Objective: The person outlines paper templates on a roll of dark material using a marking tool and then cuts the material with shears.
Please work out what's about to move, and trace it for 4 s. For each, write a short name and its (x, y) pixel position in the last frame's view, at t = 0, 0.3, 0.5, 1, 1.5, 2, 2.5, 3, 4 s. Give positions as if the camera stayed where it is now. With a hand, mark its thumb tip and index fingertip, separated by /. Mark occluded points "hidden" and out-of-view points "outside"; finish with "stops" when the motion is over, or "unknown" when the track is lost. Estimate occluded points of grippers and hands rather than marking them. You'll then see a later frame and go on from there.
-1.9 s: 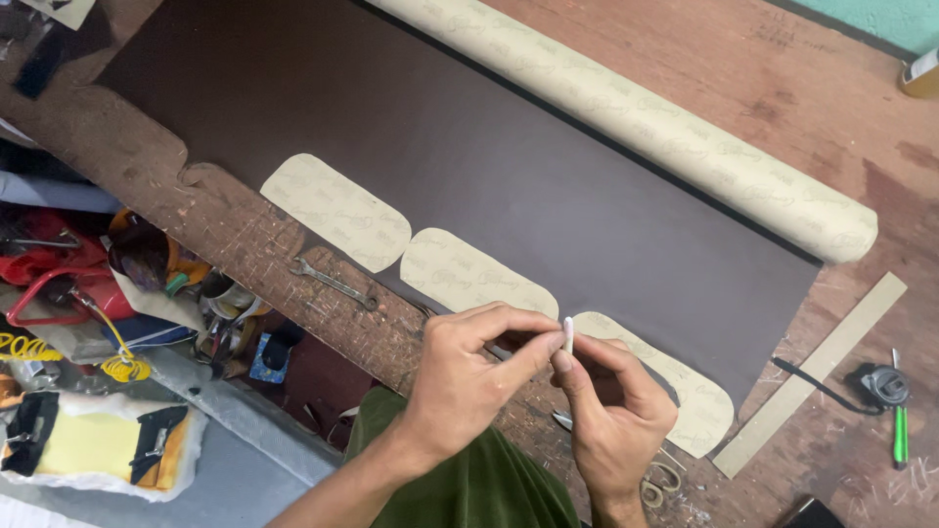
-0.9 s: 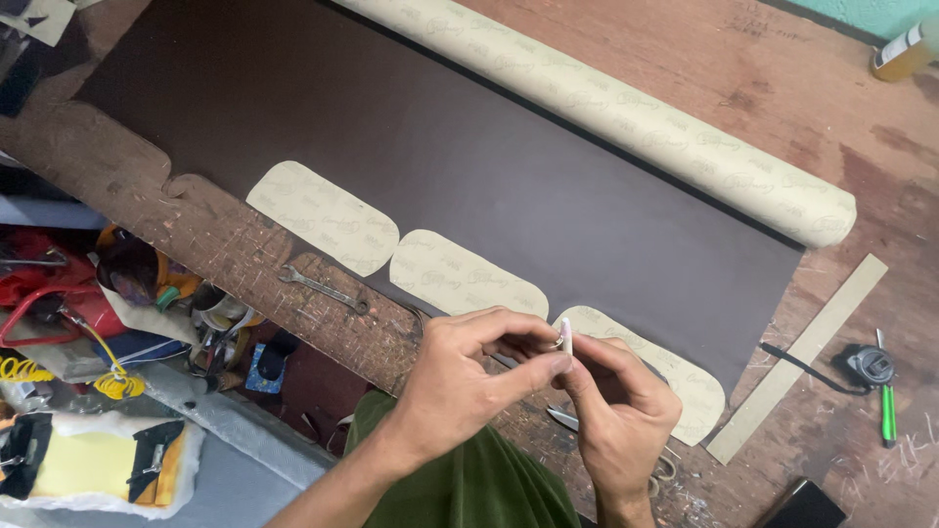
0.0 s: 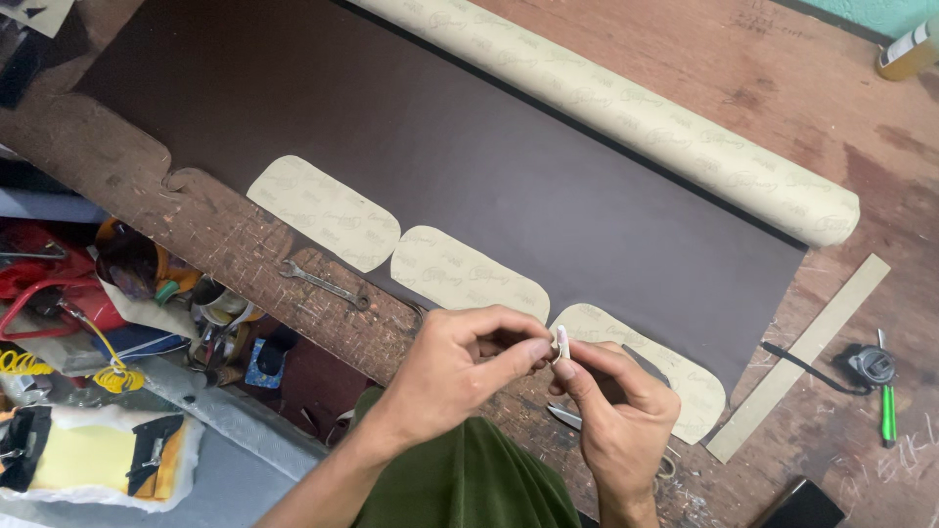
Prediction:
small white marking tool: (562, 343) (562, 347) (563, 346) (563, 342) (562, 343) (591, 335) (565, 335) (564, 348) (568, 352)
left hand: (538, 349)/(550, 340) (550, 351)/(558, 334) (551, 351)/(558, 335) (545, 351)/(559, 336) (547, 353)/(554, 350) (543, 365)/(545, 360) (432, 362)/(438, 344) (549, 353)/(559, 345) (551, 369)/(554, 360)
right hand: (562, 364)/(566, 337) (564, 364)/(567, 342) (565, 366)/(568, 344) (565, 364)/(564, 342) (571, 354)/(556, 334) (612, 335)/(579, 332) (579, 349)/(562, 300) (570, 360)/(564, 349) (589, 342)/(562, 339)

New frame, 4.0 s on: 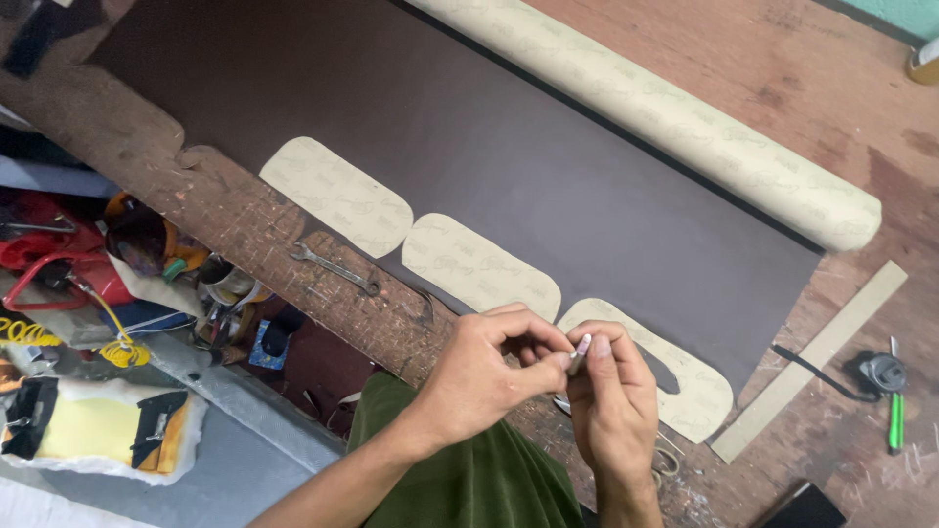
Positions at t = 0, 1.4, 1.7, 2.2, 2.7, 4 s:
small white marking tool: (582, 346) (595, 346) (609, 328) (614, 328) (622, 322) (617, 331)
thin white tape strip: hidden (569, 378) (566, 375) (555, 393) (545, 401) (554, 414)
left hand: (566, 362)/(568, 353) (522, 420)/(527, 420) (500, 415)/(515, 409) (480, 431)/(491, 429) (451, 437)/(461, 437) (370, 472)/(396, 479)
right hand: (604, 338)/(576, 333) (618, 324)/(593, 345) (634, 309)/(606, 329) (632, 319)/(612, 326) (648, 305)/(620, 328) (642, 312)/(620, 324)

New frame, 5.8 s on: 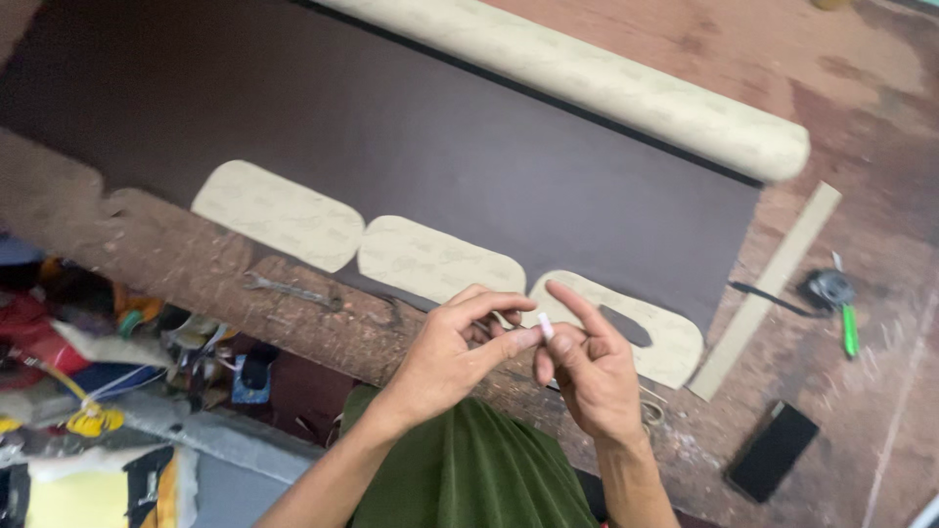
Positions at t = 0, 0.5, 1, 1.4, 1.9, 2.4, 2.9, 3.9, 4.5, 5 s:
small white marking tool: (546, 326) (562, 338) (547, 334) (546, 329) (529, 340) (545, 349) (546, 367) (533, 368) (533, 385) (536, 352)
brass-handled shears: (613, 399) (613, 399) (613, 399) (613, 399) (612, 394) (609, 393) (594, 412) (592, 411) (620, 268) (619, 242)
left hand: (525, 337)/(531, 309) (558, 339)/(570, 329) (544, 335)/(554, 324) (540, 329)/(552, 321) (522, 319)/(538, 320) (542, 352)/(557, 326) (542, 364)/(556, 347) (533, 366)/(543, 356) (533, 384)/(541, 375) (531, 353)/(531, 342)
right hand: (556, 335)/(552, 286) (562, 354)/(557, 333) (562, 336)/(551, 327) (557, 340)/(553, 327) (587, 412)/(590, 375) (607, 403)/(601, 382) (572, 407)/(574, 403) (571, 415)/(566, 400) (600, 268)/(593, 259) (564, 359)/(552, 320)

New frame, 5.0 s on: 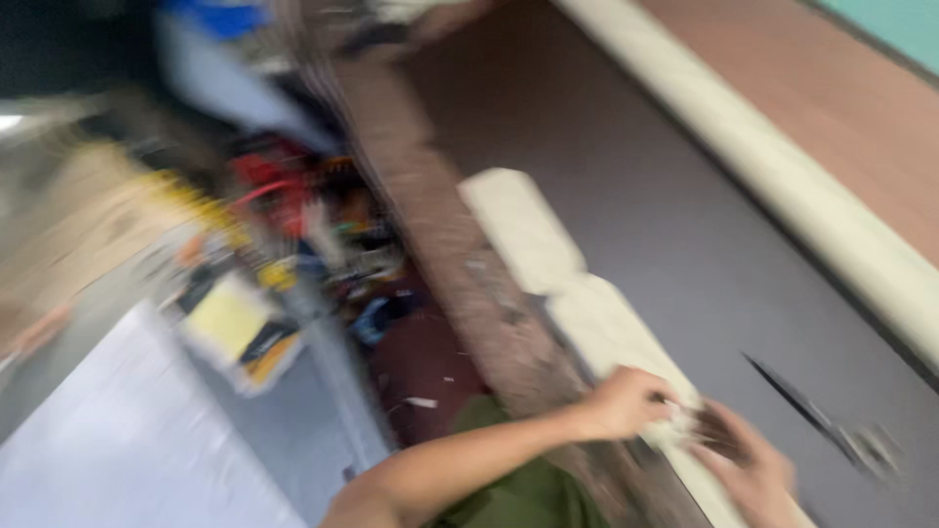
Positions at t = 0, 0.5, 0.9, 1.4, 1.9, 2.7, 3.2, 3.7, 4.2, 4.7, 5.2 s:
small white marking tool: (678, 418) (729, 524) outside (722, 471) (708, 442) (702, 435) (705, 435) (710, 426) (698, 423) (692, 419) (688, 418)
left hand: (679, 415)/(685, 405) (695, 438)/(707, 430) (688, 390)/(697, 387) (676, 399)/(692, 397) (677, 404)/(700, 401) (685, 406)/(694, 402) (691, 401)/(692, 398) stops
right hand: (699, 447)/(712, 405) outside/(734, 515) outside (719, 463)/(728, 461) (688, 428)/(708, 427) (695, 425)/(700, 422) (697, 422)/(702, 423) (704, 422)/(714, 416) (694, 423)/(706, 420) (688, 417)/(698, 415) (685, 415)/(693, 413)

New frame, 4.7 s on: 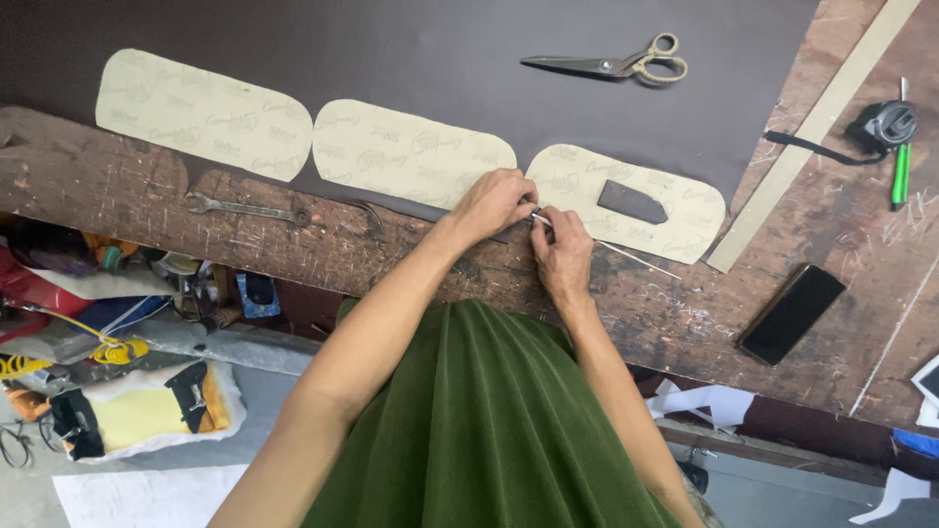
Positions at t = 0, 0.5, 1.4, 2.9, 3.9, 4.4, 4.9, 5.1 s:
small white marking tool: (541, 219) (539, 220) (540, 224) (550, 230) (671, 330) (698, 301) (682, 282) (683, 283)
left hand: (531, 209)/(530, 202) (528, 208)/(527, 202) (526, 205)/(525, 199) (524, 209)/(524, 204) (648, 275)/(654, 258) (664, 280)/(661, 281) (657, 278)/(655, 273) (651, 274)/(652, 274)
right hand: (538, 221)/(542, 212) (535, 221)/(539, 212) (537, 221)/(542, 207) (544, 228)/(546, 220) (665, 326)/(669, 318) (683, 298)/(688, 289) (670, 280)/(674, 273) (675, 282)/(678, 270)

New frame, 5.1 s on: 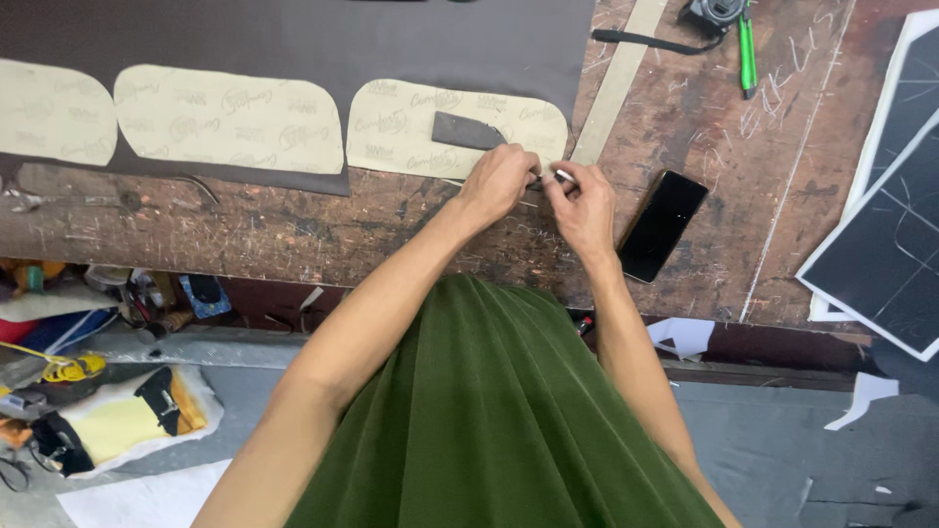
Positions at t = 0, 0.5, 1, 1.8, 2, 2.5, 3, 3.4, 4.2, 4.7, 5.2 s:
small white marking tool: (565, 177) (558, 185) (545, 181) (535, 181) (539, 175) (539, 182) (537, 182) (544, 182) (608, 202) (592, 199) (587, 152)
small dark pointed leather piece: (468, 132) (468, 132) (468, 132) (468, 132) (468, 132) (468, 132) (468, 132) (468, 132) (513, 249) (510, 238) (510, 238)
cream rounded template: (456, 133) (456, 133) (456, 133) (456, 133) (456, 133) (456, 133) (456, 133) (456, 133) (456, 133) (483, 127) (481, 126)
left hand: (530, 174)/(533, 174) (529, 166)/(532, 166) (533, 155)/(534, 159) (534, 153)/(533, 156) (533, 153)/(531, 155) (531, 147)/(531, 151) (530, 149)/(529, 150) (528, 149)/(529, 152) (502, 255)/(515, 221) (392, 118)/(363, 92) (386, 115)/(373, 85)
right hand: (555, 179)/(558, 165) (553, 187)/(555, 176) (542, 182)/(545, 176) (535, 184)/(535, 177) (536, 181)/(537, 176) (538, 176)/(538, 167) (535, 178)/(535, 170) (540, 178)/(541, 171) (592, 197)/(590, 190) (574, 197)/(575, 191) (572, 158)/(575, 142)

